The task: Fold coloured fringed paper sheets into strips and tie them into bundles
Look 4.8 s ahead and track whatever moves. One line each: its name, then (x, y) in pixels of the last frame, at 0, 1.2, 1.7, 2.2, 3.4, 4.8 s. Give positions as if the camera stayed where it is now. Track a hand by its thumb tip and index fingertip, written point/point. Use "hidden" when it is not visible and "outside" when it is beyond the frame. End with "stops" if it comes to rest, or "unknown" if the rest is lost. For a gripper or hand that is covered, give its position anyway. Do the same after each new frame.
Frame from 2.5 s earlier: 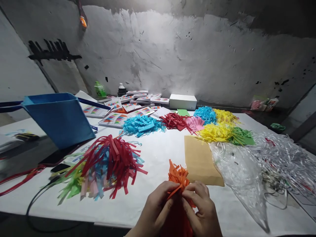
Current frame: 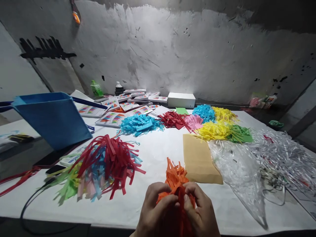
stack of orange fringed paper: (176, 189) (135, 173) (113, 118) (112, 128) stops
orange fringed paper sheet: hidden (210, 183) (205, 186) (197, 191) (216, 207) (183, 198)
left hand: (172, 201)/(175, 198) (113, 134)/(117, 139) (108, 106)/(105, 104) (197, 192)/(201, 186) outside (176, 211)/(183, 209)
right hand: (185, 195)/(183, 199) (234, 186)/(224, 178) unknown

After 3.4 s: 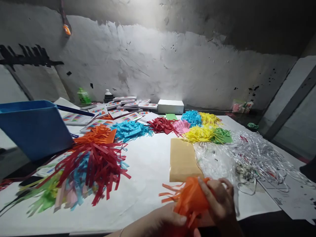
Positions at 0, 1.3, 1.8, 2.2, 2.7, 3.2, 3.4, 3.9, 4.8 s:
orange fringed paper sheet: (190, 199) (165, 186) (165, 185) (165, 184) (166, 183) (165, 183) (165, 183) (153, 197) (153, 197)
orange fringed paper sheet: hidden hidden hidden hidden hidden hidden hidden (166, 205) (164, 191)
left hand: (194, 223)/(197, 227) (158, 210)/(165, 208) unknown
right hand: (212, 191)/(201, 179) (227, 197)/(224, 190) (216, 167)/(215, 166) (206, 181)/(202, 179) (182, 214)/(176, 213) (175, 217)/(173, 214) (178, 216)/(174, 218) (180, 206)/(172, 204) (173, 197)/(167, 195)

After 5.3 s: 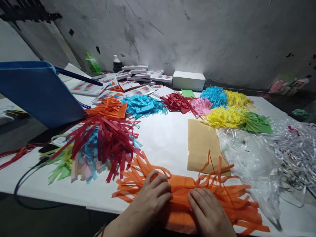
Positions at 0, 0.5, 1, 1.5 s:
left hand: (173, 195)/(173, 199) (166, 184)/(167, 186) (176, 193)/(173, 201) (170, 188)/(171, 192)
right hand: (197, 207)/(187, 197) (192, 189)/(188, 192) (190, 201)/(183, 200) (195, 192)/(191, 194)

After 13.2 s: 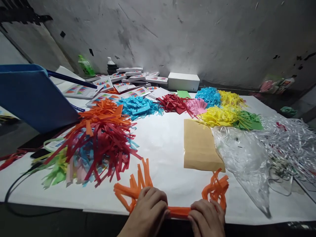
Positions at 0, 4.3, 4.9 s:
left hand: (166, 206)/(167, 217) (188, 205)/(190, 204) (181, 198)/(181, 203)

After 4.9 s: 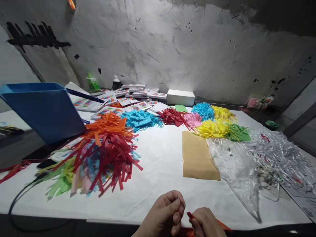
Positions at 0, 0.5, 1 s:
left hand: (182, 199)/(182, 206) (182, 203)/(182, 209) (184, 207)/(183, 215)

